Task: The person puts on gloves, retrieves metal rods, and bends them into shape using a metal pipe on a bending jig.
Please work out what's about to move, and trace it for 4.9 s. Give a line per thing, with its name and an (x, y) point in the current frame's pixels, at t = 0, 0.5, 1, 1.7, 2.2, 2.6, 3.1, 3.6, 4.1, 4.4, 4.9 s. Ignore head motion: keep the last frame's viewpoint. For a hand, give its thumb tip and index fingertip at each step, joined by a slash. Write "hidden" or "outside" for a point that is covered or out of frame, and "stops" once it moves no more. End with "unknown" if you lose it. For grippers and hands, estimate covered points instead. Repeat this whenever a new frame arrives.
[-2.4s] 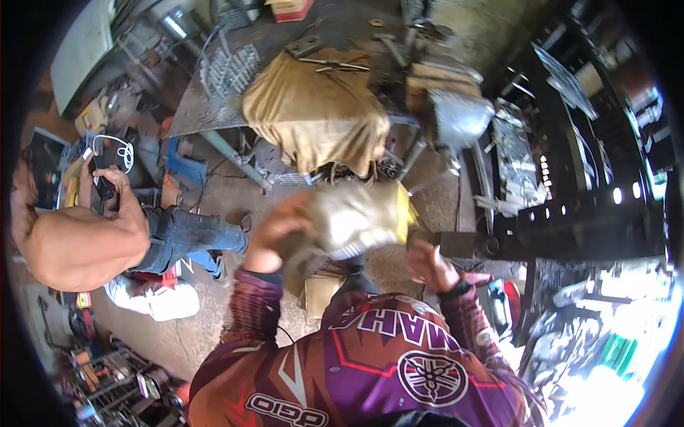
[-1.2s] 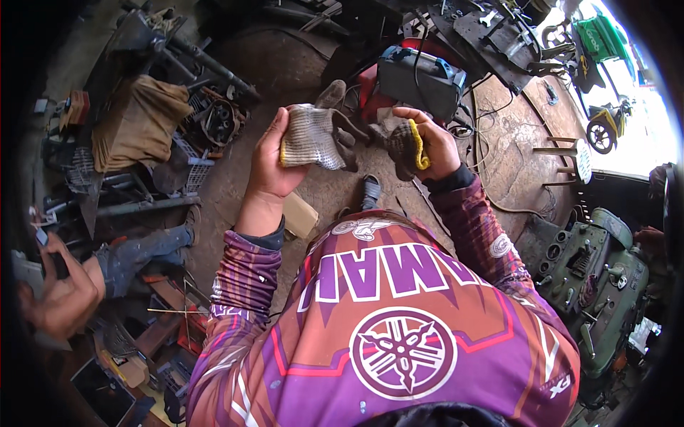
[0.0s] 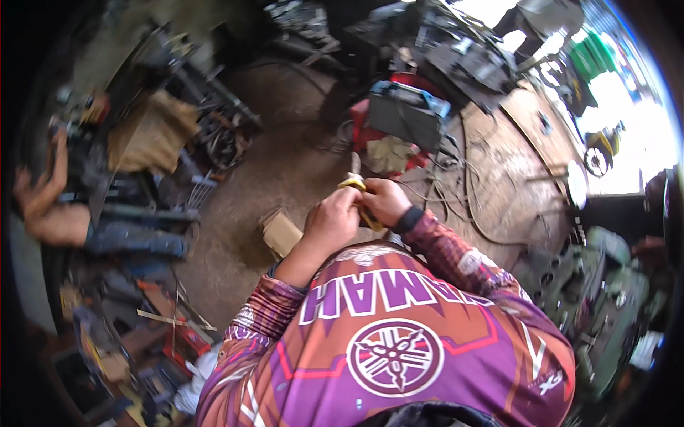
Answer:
left hand: (356, 206)/(356, 196) (314, 169)/(331, 162) (383, 184)/(411, 198) (511, 158)/(530, 163) (516, 158)/(534, 163) (475, 225)/(471, 220) (474, 211)/(468, 207) (476, 195)/(465, 193) (482, 205)/(474, 202) (490, 159)/(477, 157) (492, 160)/(485, 172)
right hand: (357, 193)/(355, 189) (327, 219)/(334, 218) (326, 249)/(332, 242) (463, 243)/(463, 243) (483, 233)/(479, 236) (492, 213)/(489, 202) (488, 191)/(481, 194) (510, 198)/(507, 199) (507, 194)/(503, 195) (512, 183)/(509, 173) (521, 145)/(507, 147)

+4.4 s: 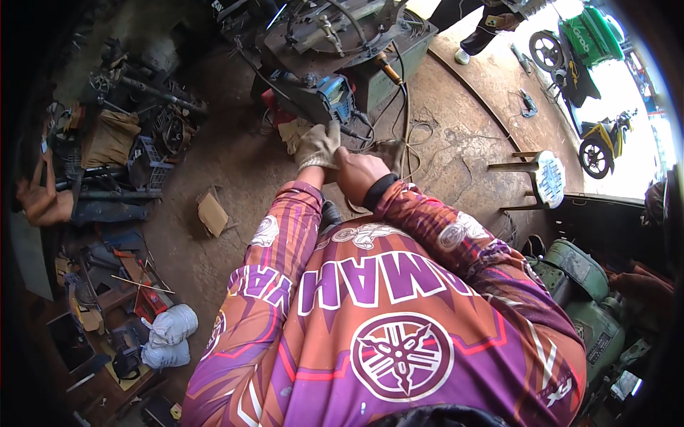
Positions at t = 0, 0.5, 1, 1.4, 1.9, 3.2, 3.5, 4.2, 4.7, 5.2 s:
left hand: (342, 138)/(329, 137) (293, 145)/(306, 157) (319, 147)/(323, 146) (316, 140)/(318, 139) (331, 159)/(323, 154) (364, 185)/(359, 177) (363, 188)/(360, 178) (356, 173)/(356, 166) (383, 154)/(381, 152) (390, 166)/(385, 153)
right hand: (341, 168)/(342, 155) (351, 116)/(342, 121) (328, 156)/(321, 135) (334, 160)/(331, 157) (334, 142)/(327, 144) (304, 117)/(280, 108) (305, 96)/(297, 95) (341, 127)/(325, 132) (341, 164)/(332, 165) (369, 160)/(375, 153)

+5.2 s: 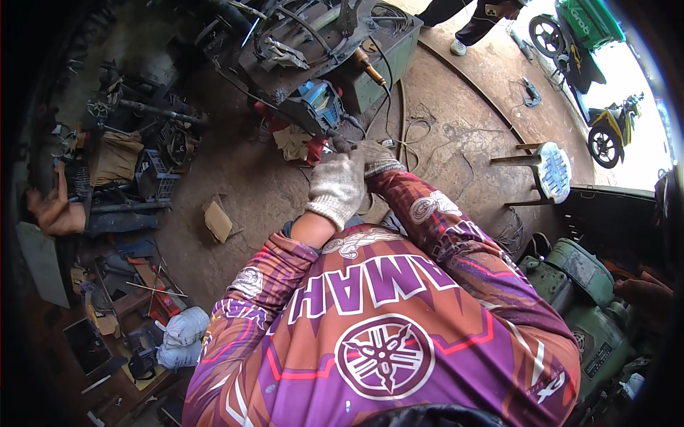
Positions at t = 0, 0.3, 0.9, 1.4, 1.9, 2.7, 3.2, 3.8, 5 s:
left hand: (359, 176)/(354, 164) (373, 161)/(368, 156) (405, 132)/(401, 128) (465, 82)/(461, 77) (504, 63)/(499, 58) outside outside outside outside
right hand: (345, 170)/(353, 162) (342, 166)/(353, 160) (363, 107)/(376, 118) (418, 64)/(418, 67) (463, 28)/(449, 36) outside outside outside outside

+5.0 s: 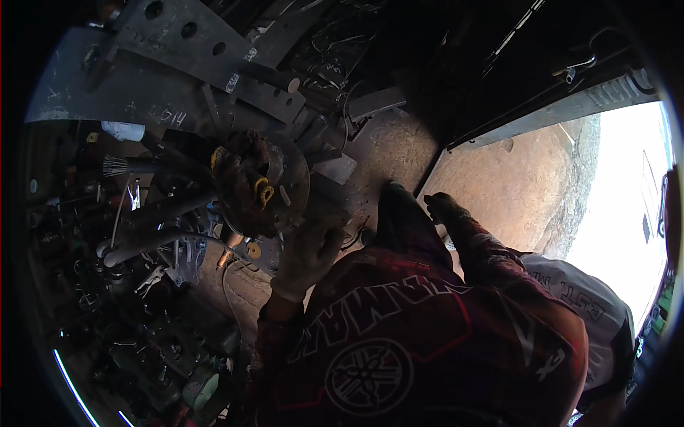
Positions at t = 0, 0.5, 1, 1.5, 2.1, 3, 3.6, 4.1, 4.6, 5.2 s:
left hand: (340, 234)/(340, 224) (294, 91)/(292, 80) (286, 76)/(281, 78) (283, 83)/(279, 75) (275, 90)/(275, 85) (274, 97)/(274, 92) (282, 86)/(282, 80) (281, 87)/(280, 84) (283, 82)/(282, 78) (281, 93)/(279, 89)
right hand: (425, 196)/(426, 206) (408, 123)/(412, 127) (350, 56)/(354, 50) (349, 56)/(349, 55) (357, 60)/(357, 59) (356, 55)/(359, 45) (360, 52)/(360, 55) (360, 65)/(358, 64) (361, 57)/(364, 65) (365, 65)/(368, 72)

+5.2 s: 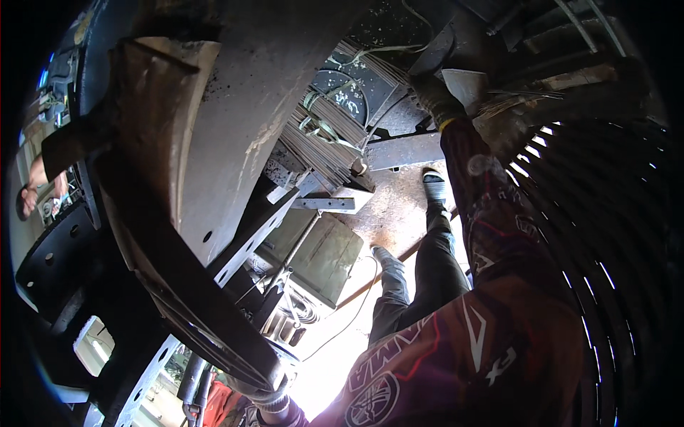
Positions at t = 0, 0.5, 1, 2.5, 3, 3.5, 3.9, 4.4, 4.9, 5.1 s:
bunch of thin metal rods: hidden (380, 66) (382, 73) (312, 302) (311, 367) (300, 390) (274, 391) (267, 386) (236, 360) (233, 353)
left hand: (256, 348)/(250, 334) (254, 347)/(250, 334) (257, 347)/(252, 334) (257, 373)/(221, 377) (264, 407)/(254, 394) (274, 416)/(262, 402) (277, 405)/(277, 388) (272, 385)/(275, 375) (239, 367)/(242, 361) (239, 363)/(243, 357)
right hand: (405, 79)/(408, 83) (398, 72)/(403, 69) (402, 87)/(404, 97) (372, 327)/(373, 329) (351, 386)/(359, 376) (318, 405)/(332, 403) (294, 403)/(299, 392) (286, 402)/(279, 392) (256, 367)/(247, 364) (257, 362)/(253, 360)

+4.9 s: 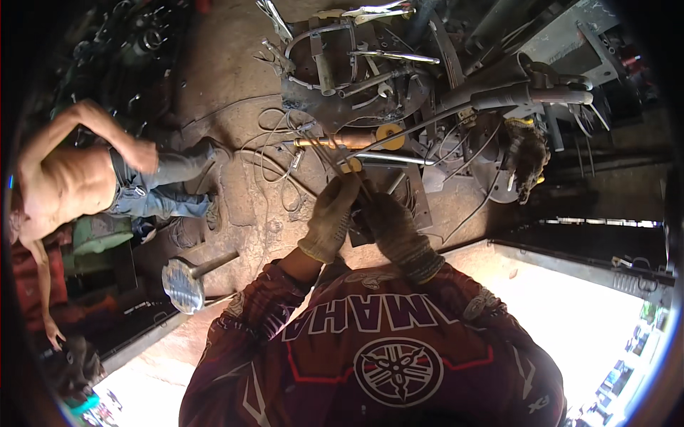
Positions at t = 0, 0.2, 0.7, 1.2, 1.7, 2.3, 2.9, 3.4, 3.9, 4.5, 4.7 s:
bunch of thin metal rods: (348, 171) (345, 161) (421, 189) (377, 198) (366, 193) (306, 138) (265, 133) (253, 157) (251, 163) stops
single thin metal rod: hidden hidden (298, 97) (309, 77) (312, 82) (302, 87) stops
short dark metal pipe: (367, 84) (367, 84) (367, 84) (367, 84) (367, 84) (367, 84) (383, 84) (390, 86) (379, 82) (389, 91) (389, 91)
left hand: (354, 183)/(365, 178) (349, 181)/(360, 178) (306, 106)/(311, 112) (322, 86)/(325, 85) (320, 99)/(321, 91) (307, 127)/(320, 130) (268, 147)/(275, 152) (252, 169)/(258, 173) (250, 174)/(255, 179) stops
right hand: (361, 214)/(356, 194) (353, 213)/(354, 202) (410, 224)/(409, 223) (363, 234)/(371, 226) (338, 230)/(351, 219) (311, 194)/(318, 175) (356, 81)/(384, 85) (403, 81)/(416, 73) (371, 89)/(387, 73) (406, 84)/(425, 76) (415, 94)/(422, 91)

